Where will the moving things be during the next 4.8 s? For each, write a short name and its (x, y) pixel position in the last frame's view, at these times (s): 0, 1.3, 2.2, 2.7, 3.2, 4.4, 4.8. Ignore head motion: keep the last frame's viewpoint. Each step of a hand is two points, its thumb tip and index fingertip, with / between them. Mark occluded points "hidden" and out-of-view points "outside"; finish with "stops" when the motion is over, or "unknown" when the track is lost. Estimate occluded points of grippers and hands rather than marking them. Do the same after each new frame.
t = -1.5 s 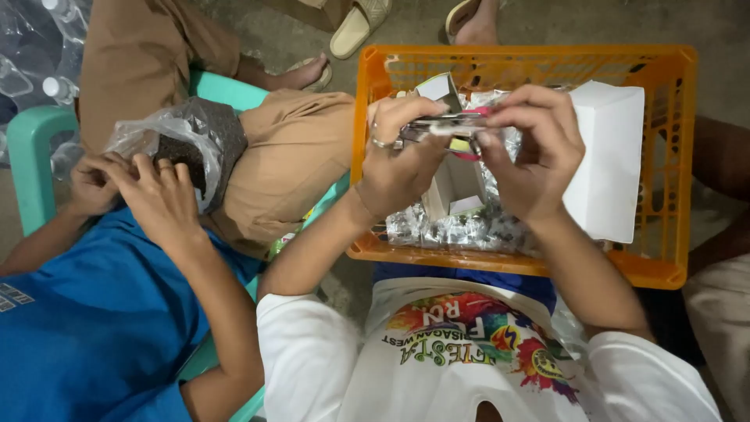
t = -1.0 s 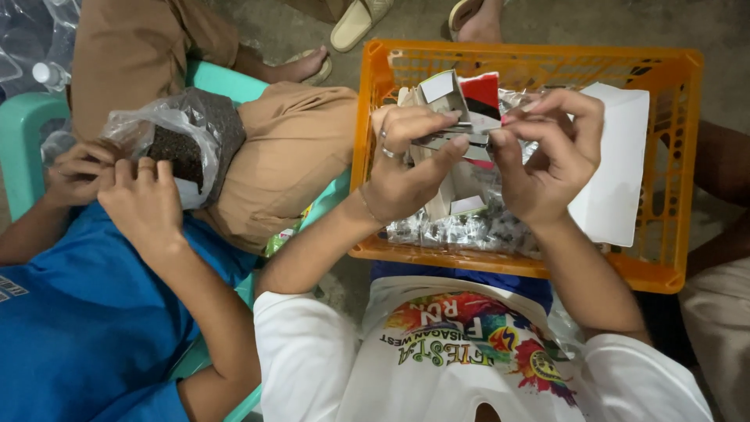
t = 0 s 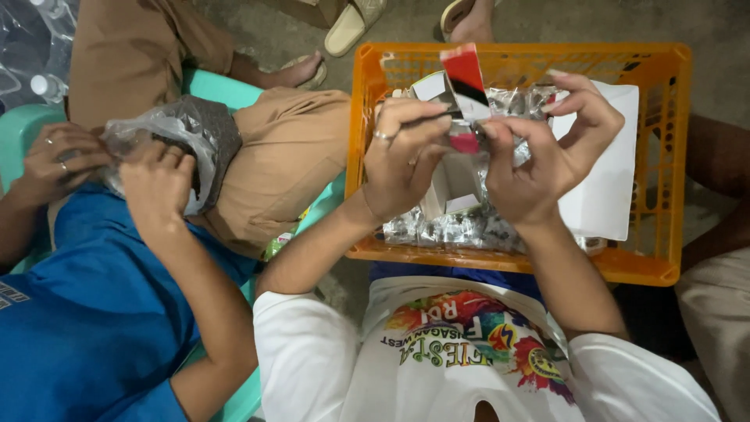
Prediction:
pink and metal stapler: (451, 131) (497, 114) (506, 119) (514, 118) (498, 113) (470, 113) (469, 115)
red, black and white cardboard strip with small packets: (480, 117) (566, 98) (552, 111) (555, 105) (557, 99) (530, 102) (523, 101)
left hand: (451, 137)/(445, 123) (448, 130)/(455, 106) (515, 116)/(536, 120) (525, 136)/(532, 103) (521, 128)/(518, 102) (510, 130)/(484, 108) (511, 131)/(481, 112)
right hand: (503, 124)/(500, 120) (580, 82)/(591, 92) (561, 92)/(574, 96) (565, 87)/(579, 95) (577, 81)/(596, 95) (552, 75)/(555, 94) (543, 80)/(544, 95)

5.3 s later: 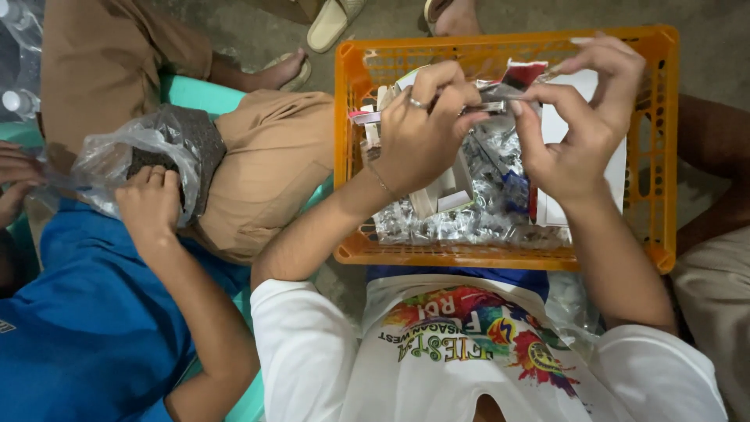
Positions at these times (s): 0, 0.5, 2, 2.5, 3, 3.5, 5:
pink and metal stapler: (443, 111) (441, 115) (458, 114) (450, 111) (448, 111) (453, 100) (459, 142)
red, black and white cardboard strip with small packets: (513, 94) (521, 104) (522, 119) (519, 108) (514, 108) (535, 100) (501, 121)
left hand: (491, 113)/(469, 98) (468, 111)/(484, 109) (482, 122)/(471, 110) (469, 102)/(484, 104) (473, 110)/(474, 111) (491, 134)/(465, 81) (466, 109)/(486, 104)
right hand: (520, 94)/(522, 94) (529, 115)/(533, 118) (531, 121)/(529, 137) (528, 114)/(526, 125) (528, 96)/(527, 100) (553, 92)/(553, 98) (506, 115)/(513, 111)

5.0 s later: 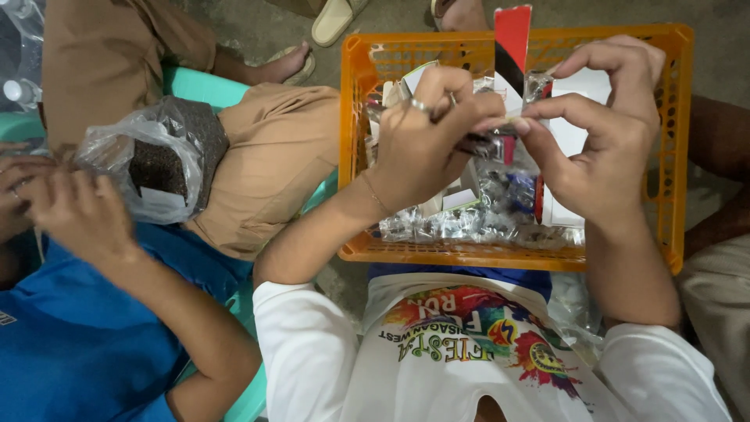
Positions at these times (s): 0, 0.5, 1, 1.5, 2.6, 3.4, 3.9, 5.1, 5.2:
pink and metal stapler: (466, 142) (420, 134) (422, 132) (424, 133) (460, 139) (450, 120) (481, 96) (543, 75) (540, 77)
red, black and white cardboard strip with small packets: (511, 122) (508, 115) (504, 117) (494, 110) (515, 114) (507, 113) (569, 124) (586, 101) (583, 100)
left hand: (475, 109)/(495, 104) (497, 136)/(501, 111) (484, 136)/(506, 111) (474, 128)/(484, 111) (485, 123)/(496, 109) (490, 128)/(490, 111) (477, 119)/(494, 109) (481, 148)/(502, 86) (473, 154)/(500, 97)
right hand: (516, 116)/(523, 111) (515, 113)/(527, 110) (508, 118)/(516, 112) (504, 108)/(511, 103) (524, 119)/(534, 106) (510, 118)/(514, 110) (578, 111)/(583, 98) (599, 67)/(597, 66) (600, 72)/(592, 66)

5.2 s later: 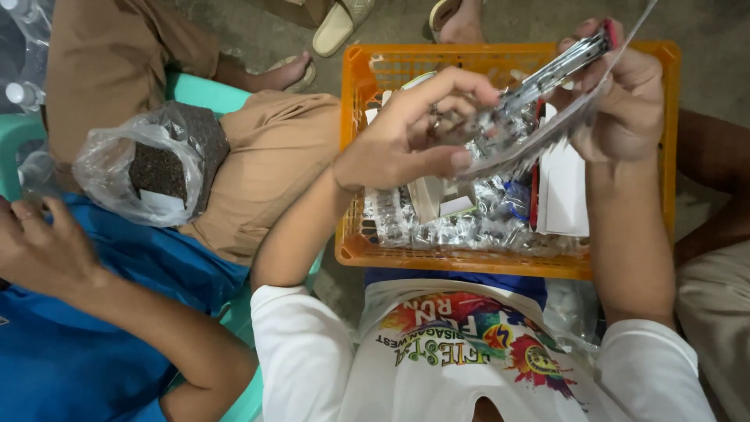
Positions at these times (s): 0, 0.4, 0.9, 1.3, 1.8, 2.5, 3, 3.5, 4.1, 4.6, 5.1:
pink and metal stapler: (537, 87) (505, 98) (500, 81) (484, 110) (481, 118) (488, 125) (475, 117) (470, 110) (477, 106) (487, 112) (471, 111)
red, black and white cardboard strip with small packets: (578, 110) (537, 123) (564, 154) (614, 145) (528, 152) (547, 159) (550, 151) (561, 137) (568, 129) (567, 99) (546, 105)
left hand: (474, 158)/(500, 105) (486, 119)/(499, 89) (465, 104)/(496, 52) (467, 121)/(491, 117) (483, 123)/(492, 116) (488, 128)/(496, 124) (475, 105)/(482, 111) (458, 95)/(489, 84) (468, 108)/(489, 91) (493, 141)/(508, 85) (486, 143)/(494, 81)
right hand: (594, 84)/(586, 78) (544, 109)/(539, 103) (563, 131)/(569, 147) (626, 123)/(618, 127) (526, 157)/(521, 150) (545, 152)/(539, 155) (548, 144)/(544, 147) (561, 129)/(552, 130) (573, 116)/(573, 122) (581, 90)/(578, 82) (552, 99)/(566, 97)

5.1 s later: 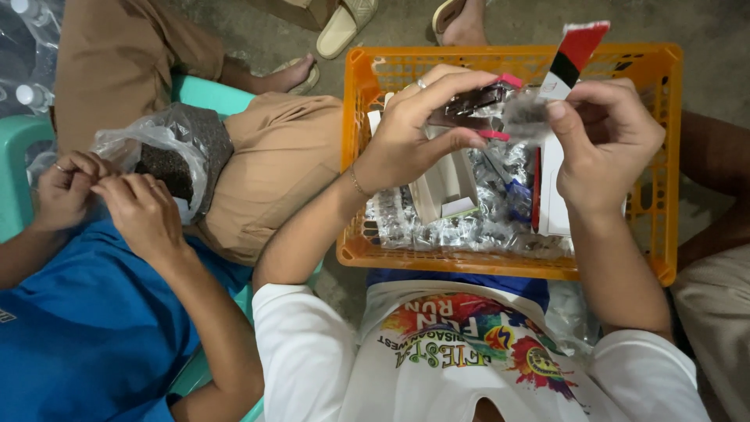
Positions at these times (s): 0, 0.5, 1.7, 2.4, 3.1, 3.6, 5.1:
pink and metal stapler: (471, 109) (475, 114) (469, 107) (466, 111) (472, 96) (468, 124) (516, 112)
red, black and white cardboard strip with small packets: (546, 103) (559, 100) (533, 103) (528, 102) (573, 90) (535, 110) (558, 113)
left hand: (485, 140)/(494, 79) (482, 142)/(498, 86) (470, 113)/(467, 101) (479, 134)/(478, 117) (478, 132)/(484, 56) (478, 118)/(498, 102) (502, 156)/(494, 85)
right hand: (552, 97)/(567, 96) (571, 90)/(588, 83) (506, 100)/(498, 87) (502, 94)/(493, 79) (548, 79)/(546, 44) (542, 99)/(495, 88) (549, 93)/(527, 76)

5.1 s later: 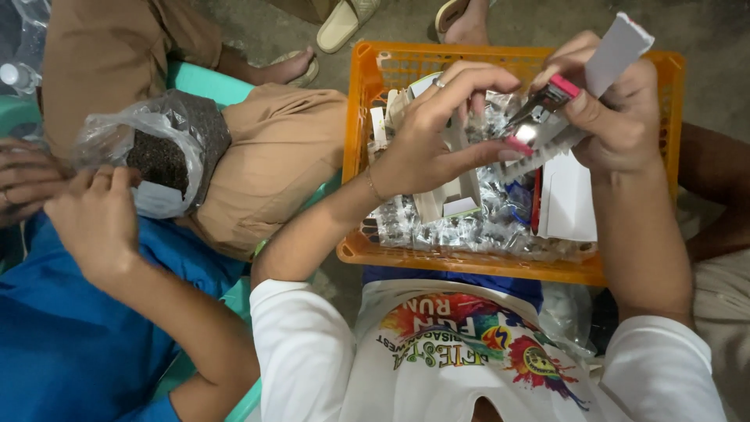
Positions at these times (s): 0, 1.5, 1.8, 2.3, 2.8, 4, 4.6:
pink and metal stapler: (533, 115) (511, 129) (504, 133) (510, 115) (467, 96) (464, 104) (468, 185)
red, black and white cardboard strip with small packets: (574, 117) (587, 102) (604, 87) (585, 93) (530, 108) (510, 116) (508, 124)
left hand: (518, 158)/(514, 86) (505, 150)/(518, 102) (499, 146)/(516, 112) (495, 138)/(515, 87) (510, 142)/(493, 88) (495, 111)/(484, 112) (498, 134)/(497, 126)
right hand: (567, 96)/(544, 79) (607, 86)/(617, 76) (621, 84)/(641, 62) (612, 83)/(627, 65) (527, 109)/(551, 97) (523, 110)/(526, 110) (519, 126)/(526, 126)

